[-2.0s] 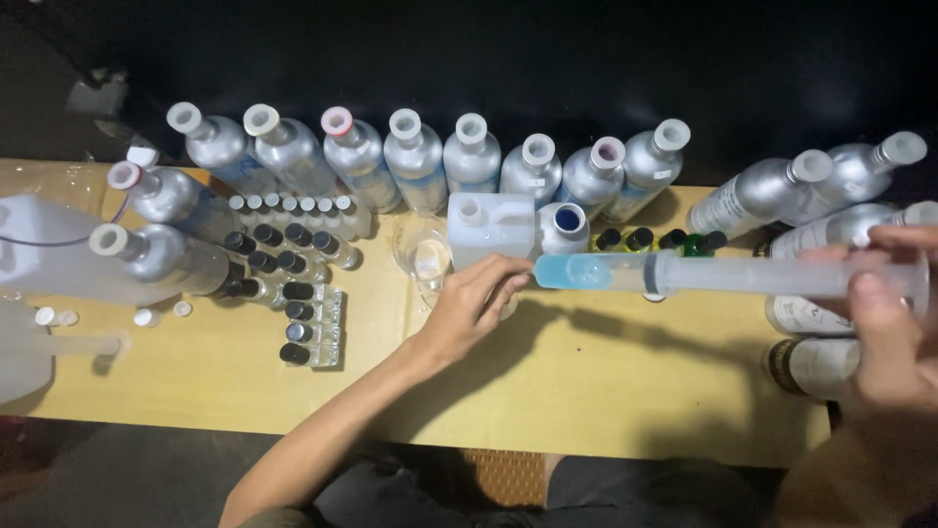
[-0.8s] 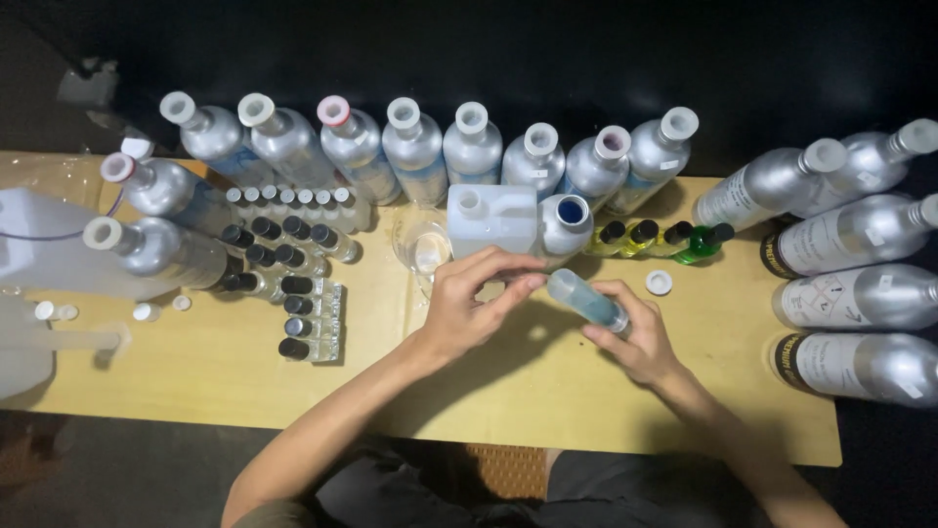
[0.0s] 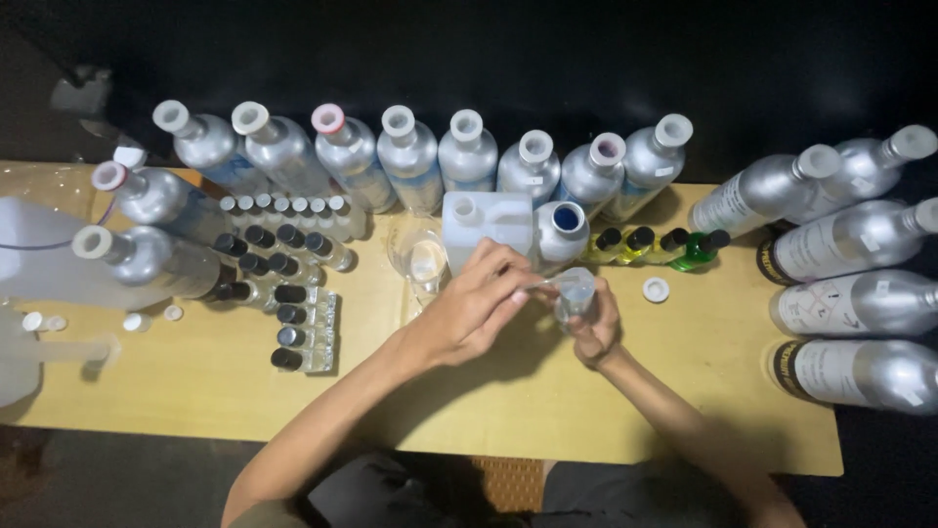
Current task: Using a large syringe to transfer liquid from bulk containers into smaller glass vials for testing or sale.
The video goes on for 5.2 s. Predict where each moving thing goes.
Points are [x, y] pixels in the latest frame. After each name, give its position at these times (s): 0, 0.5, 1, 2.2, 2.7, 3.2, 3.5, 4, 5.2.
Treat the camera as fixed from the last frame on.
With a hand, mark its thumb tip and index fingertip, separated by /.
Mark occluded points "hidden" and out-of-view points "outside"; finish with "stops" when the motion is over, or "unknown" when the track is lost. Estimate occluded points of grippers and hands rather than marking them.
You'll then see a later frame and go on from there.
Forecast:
large clear plastic syringe with tube: [576, 298] [559, 294] [563, 294] [560, 291] [557, 293] [554, 295] stops
left hand: [526, 293]/[545, 285] [508, 293]/[515, 277] [490, 296]/[501, 280] [500, 295]/[507, 290] [495, 299]/[502, 295] [491, 299]/[498, 295] [491, 297]/[498, 294] [491, 296]/[495, 294] [491, 297]/[490, 296]
right hand: [576, 319]/[573, 286] [545, 321]/[555, 288] [542, 314]/[553, 290] [529, 305]/[540, 284] [529, 308]/[539, 289] stops

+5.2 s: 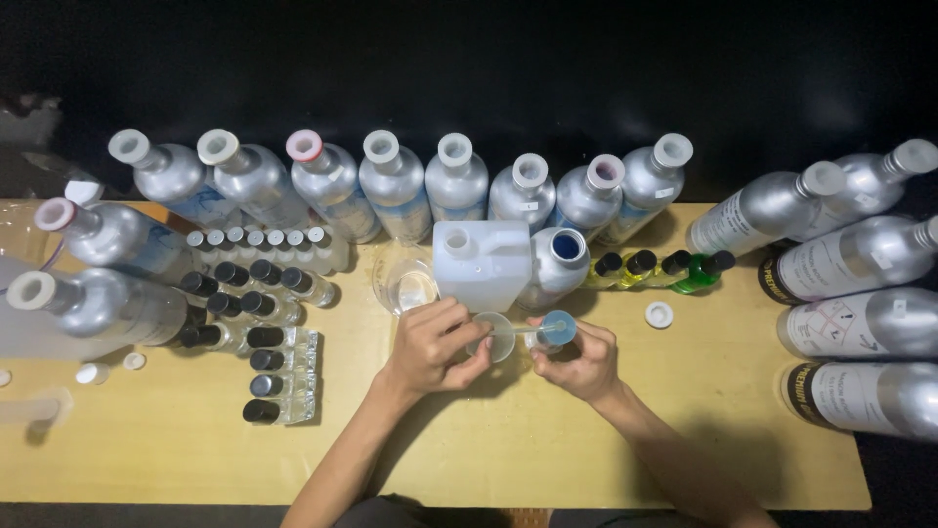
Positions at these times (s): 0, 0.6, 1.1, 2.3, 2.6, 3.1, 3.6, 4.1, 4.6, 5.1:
left hand: [488, 338]/[487, 336] [488, 340]/[487, 338] [487, 340]/[484, 339] [490, 342]/[484, 343] [490, 342]/[484, 343] [491, 344]/[481, 348] [492, 345]/[475, 349] [490, 346]/[473, 352] stops
right hand: [525, 347]/[538, 331] [524, 349]/[537, 332] [526, 353]/[539, 335] [522, 355]/[533, 333] [523, 354]/[531, 332] [519, 356]/[530, 333] [516, 356]/[529, 337] [518, 360]/[527, 339] [517, 364]/[520, 337] [517, 365]/[519, 334]

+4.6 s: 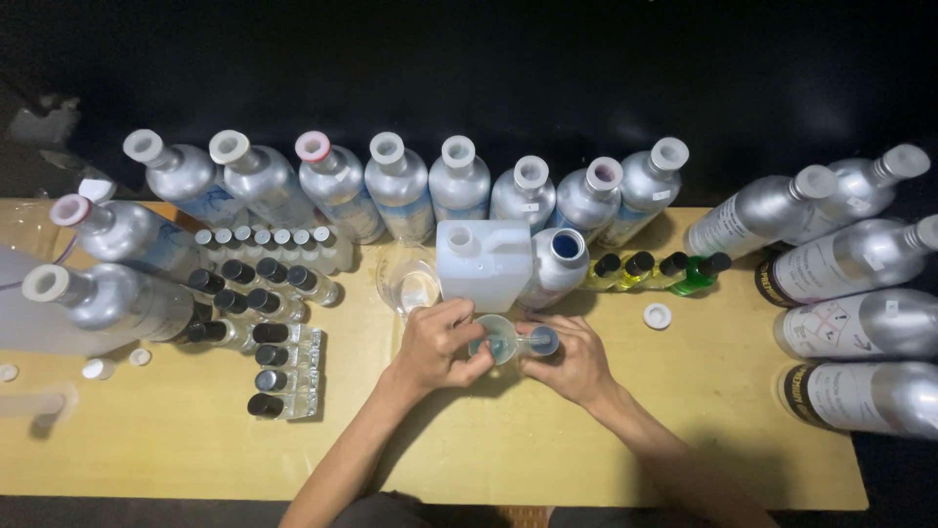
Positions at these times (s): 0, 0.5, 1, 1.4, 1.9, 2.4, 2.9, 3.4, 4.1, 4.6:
large clear plastic syringe with tube: [541, 342] [541, 341] [546, 347] [586, 331] [629, 279] [576, 234] [582, 243] [596, 253] [588, 265] [584, 259]
left hand: [490, 342]/[468, 348] [491, 342]/[469, 348] [487, 345]/[468, 351] [481, 338]/[469, 344] [479, 333]/[472, 342] [475, 331]/[468, 337] [474, 324]/[467, 333] [480, 331]/[470, 339] [486, 339]/[476, 348] [483, 339]/[476, 346]
right hand: [517, 361]/[519, 335] [516, 362]/[518, 332] [524, 362]/[526, 338] [583, 352]/[580, 313] [687, 295]/[722, 219] [641, 160]/[604, 147] [651, 202]/[600, 188] [704, 219]/[615, 183] [676, 219]/[568, 233] [646, 218]/[556, 225]

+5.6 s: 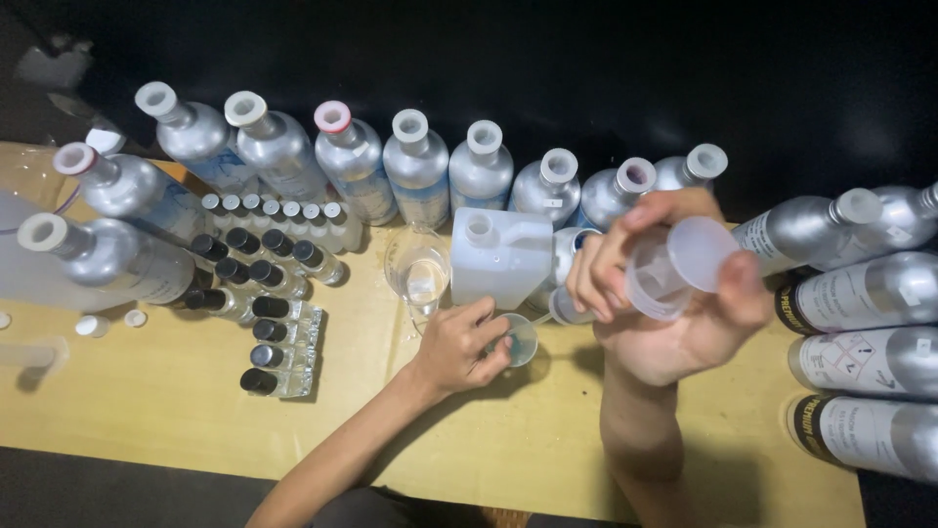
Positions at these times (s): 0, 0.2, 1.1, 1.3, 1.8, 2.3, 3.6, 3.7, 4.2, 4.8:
large clear plastic syringe with tube: [638, 280] [655, 296] [666, 292] [657, 276] [619, 252] [565, 252] [550, 285] [547, 288] [539, 294] [564, 262]
left hand: [502, 334]/[494, 340] [506, 331]/[499, 335] [510, 325]/[505, 328] [511, 335]/[506, 334] [491, 343]/[498, 341] [496, 332]/[509, 318] [491, 334]/[500, 306] [487, 327]/[500, 311] [489, 336]/[488, 319] [570, 260]/[569, 196]
right hand: [737, 263]/[637, 240] [804, 293]/[694, 240] [819, 283]/[761, 229] [742, 289]/[721, 206] [686, 223]/[620, 190] [596, 237]/[538, 234] [583, 296]/[527, 330] [579, 293]/[514, 325] [499, 361]/[509, 328] [571, 331]/[524, 271]

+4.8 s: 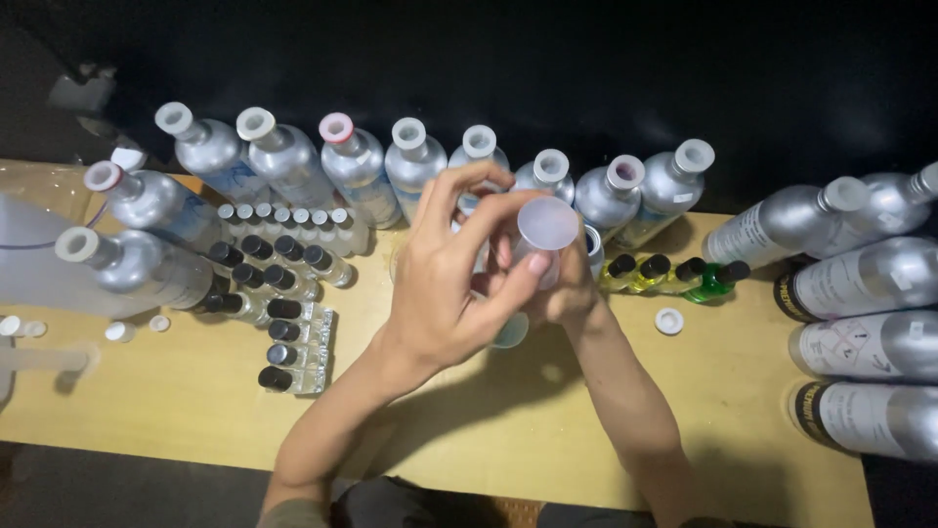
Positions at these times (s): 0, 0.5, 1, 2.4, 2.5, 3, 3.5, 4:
large clear plastic syringe with tube: [538, 255] [511, 262] [518, 265] [496, 270] [493, 269] [481, 274] [464, 280] [464, 280]
left hand: [539, 252]/[539, 196] [502, 244]/[521, 234] [512, 236]/[529, 231] [475, 239]/[510, 220] [470, 241]/[506, 222] [453, 242]/[488, 216] [431, 243]/[464, 217] [424, 237]/[464, 208]
right hand: [546, 317]/[507, 265] [470, 294]/[487, 268] [479, 299]/[492, 274] [468, 300]/[475, 273] [467, 302]/[471, 274] [465, 304]/[469, 275] [452, 311]/[457, 278] [428, 313]/[449, 296]

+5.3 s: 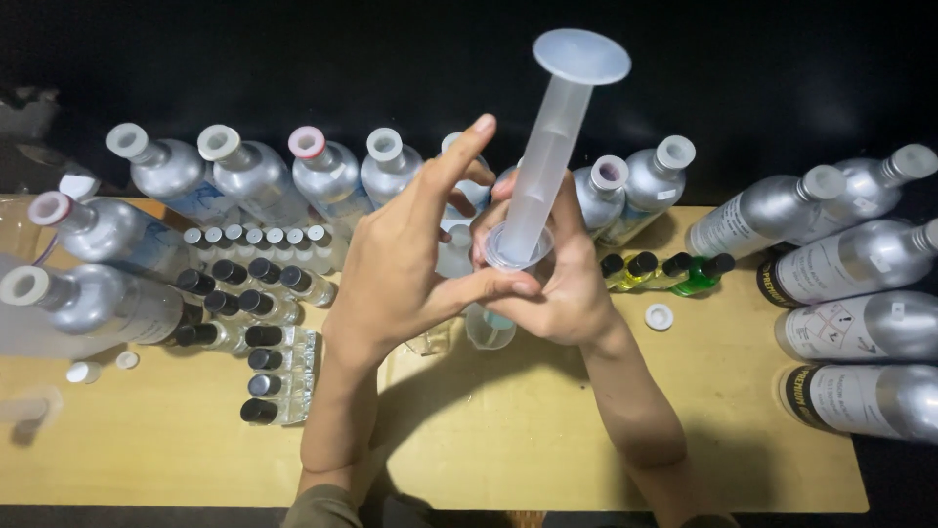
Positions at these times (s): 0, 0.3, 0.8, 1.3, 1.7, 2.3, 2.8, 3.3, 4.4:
large clear plastic syringe with tube: [522, 235] [566, 202] [697, 171] [739, 235] [681, 318] [589, 324] [592, 328] [592, 327] [571, 322]
left hand: [531, 289]/[481, 130] [521, 289]/[494, 154] [503, 316]/[489, 279] [459, 299]/[472, 295] [481, 306]/[487, 307] [530, 299]/[516, 298] [566, 315]/[566, 305] [559, 315]/[558, 302] [493, 301]/[509, 305]
right hand: [466, 287]/[504, 197] [498, 236]/[547, 166] [662, 160]/[712, 128] [761, 238]/[773, 207] [703, 321]/[682, 292] [612, 323]/[547, 310] [599, 343]/[542, 389] [560, 341]/[585, 314] [558, 347]/[560, 317]

